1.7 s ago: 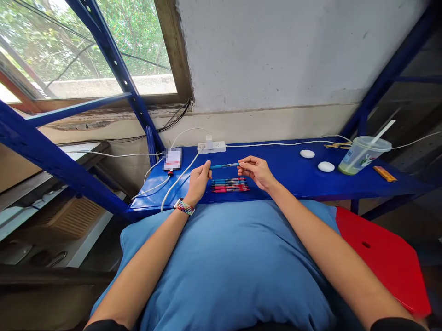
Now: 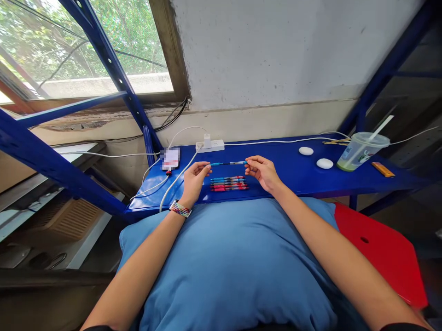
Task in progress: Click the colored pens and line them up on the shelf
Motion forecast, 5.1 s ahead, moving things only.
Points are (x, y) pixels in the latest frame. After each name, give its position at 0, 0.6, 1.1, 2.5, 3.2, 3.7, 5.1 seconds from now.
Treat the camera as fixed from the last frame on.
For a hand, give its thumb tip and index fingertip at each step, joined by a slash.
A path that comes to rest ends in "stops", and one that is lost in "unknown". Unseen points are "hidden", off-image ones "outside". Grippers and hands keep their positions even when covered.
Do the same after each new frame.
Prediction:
left hand: (211, 166)/(210, 164) (211, 165)/(209, 173) (214, 165)/(212, 176) (217, 167)/(213, 183) (221, 171)/(219, 168) (222, 172)/(220, 168) (225, 172)/(223, 169)
right hand: (247, 161)/(248, 160) (251, 165)/(253, 163) (252, 168)/(254, 166) (245, 170)/(245, 168) (244, 169)/(246, 168) (248, 168)/(246, 165) (253, 164)/(250, 161)

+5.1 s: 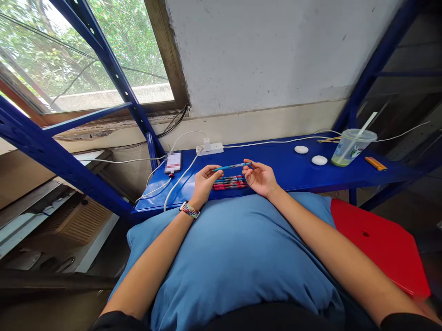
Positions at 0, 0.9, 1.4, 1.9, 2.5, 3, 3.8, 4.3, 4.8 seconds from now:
blue pen: (233, 166) (233, 165) (234, 165) (232, 165) (233, 165) (228, 168) (228, 175) stops
left hand: (224, 171)/(222, 168) (221, 170)/(219, 167) (221, 170)/(220, 167) (221, 170)/(219, 167) (220, 170)/(218, 167) (219, 171)/(219, 168) (213, 175)/(217, 171) (217, 169)/(222, 169) (215, 171)/(220, 173)
right hand: (250, 163)/(247, 160) (249, 163)/(246, 160) (249, 163)/(247, 159) (251, 162)/(246, 157) (249, 163)/(247, 158) (242, 168)/(238, 167) (242, 175)/(235, 172) (239, 172)/(232, 167) (231, 182)/(230, 185)

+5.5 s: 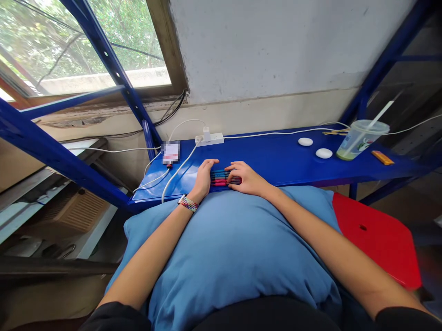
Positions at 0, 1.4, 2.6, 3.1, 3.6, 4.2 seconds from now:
red pen with dark refill: (225, 185) (230, 162) (230, 158) (228, 159) (231, 155) (232, 156)
left hand: (212, 161)/(218, 163) (219, 164)/(218, 164) (221, 160)/(216, 162) (212, 154)/(212, 171) (211, 156)/(210, 157) (210, 155)/(208, 163)
right hand: (230, 186)/(228, 185) (239, 161)/(241, 160) (243, 156)/(244, 155) (243, 157)/(245, 155) (251, 151)/(253, 154) (253, 149)/(257, 154)

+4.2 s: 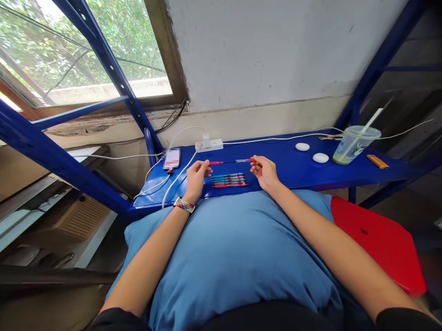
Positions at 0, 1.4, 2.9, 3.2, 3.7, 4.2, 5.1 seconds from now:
left hand: (210, 161)/(209, 168) (222, 167)/(218, 161) (223, 167)/(222, 167) (221, 167)/(220, 164) stops
right hand: (251, 154)/(255, 159) (243, 158)/(247, 163) (242, 158)/(245, 163) (244, 158)/(242, 158) (247, 160)/(242, 155) stops

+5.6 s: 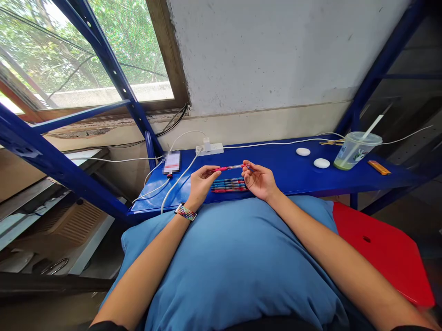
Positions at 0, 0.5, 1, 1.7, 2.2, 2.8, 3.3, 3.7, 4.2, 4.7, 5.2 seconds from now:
red pen with dark refill: (233, 167) (231, 166) (229, 173) (228, 179) (229, 180) (225, 182) stops
red pen with red refill: (230, 190) (230, 190) (230, 190) (230, 190) (230, 190) (230, 190) (230, 190) (230, 190) (223, 196) (229, 174) (230, 174)
left hand: (223, 172)/(220, 169) (221, 171)/(218, 168) (219, 173)/(221, 172) (218, 179)/(222, 179) (217, 181)/(221, 182) (217, 174)/(219, 173) (214, 172)/(220, 175) (214, 172)/(220, 177) (215, 172)/(221, 176) (223, 174)/(225, 174) (223, 175)/(224, 176)
right hand: (249, 165)/(245, 160) (250, 161)/(241, 159) (242, 171)/(237, 171) (240, 179)/(233, 178) (239, 180)/(234, 178) (241, 172)/(235, 168) (238, 171)/(232, 173) (230, 197)/(230, 198) (231, 196)/(230, 197) (237, 170)/(238, 174) (239, 170)/(240, 170)

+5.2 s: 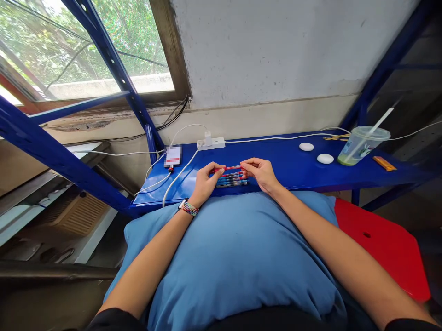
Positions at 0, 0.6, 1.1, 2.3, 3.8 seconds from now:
left hand: (224, 169)/(226, 170) (218, 162)/(221, 173) (223, 166)/(219, 167) (209, 158)/(211, 171) (217, 163)/(220, 162)
right hand: (240, 164)/(241, 165) (244, 162)/(245, 161) (244, 164)/(245, 161) (253, 156)/(258, 160) (242, 158)/(247, 164)

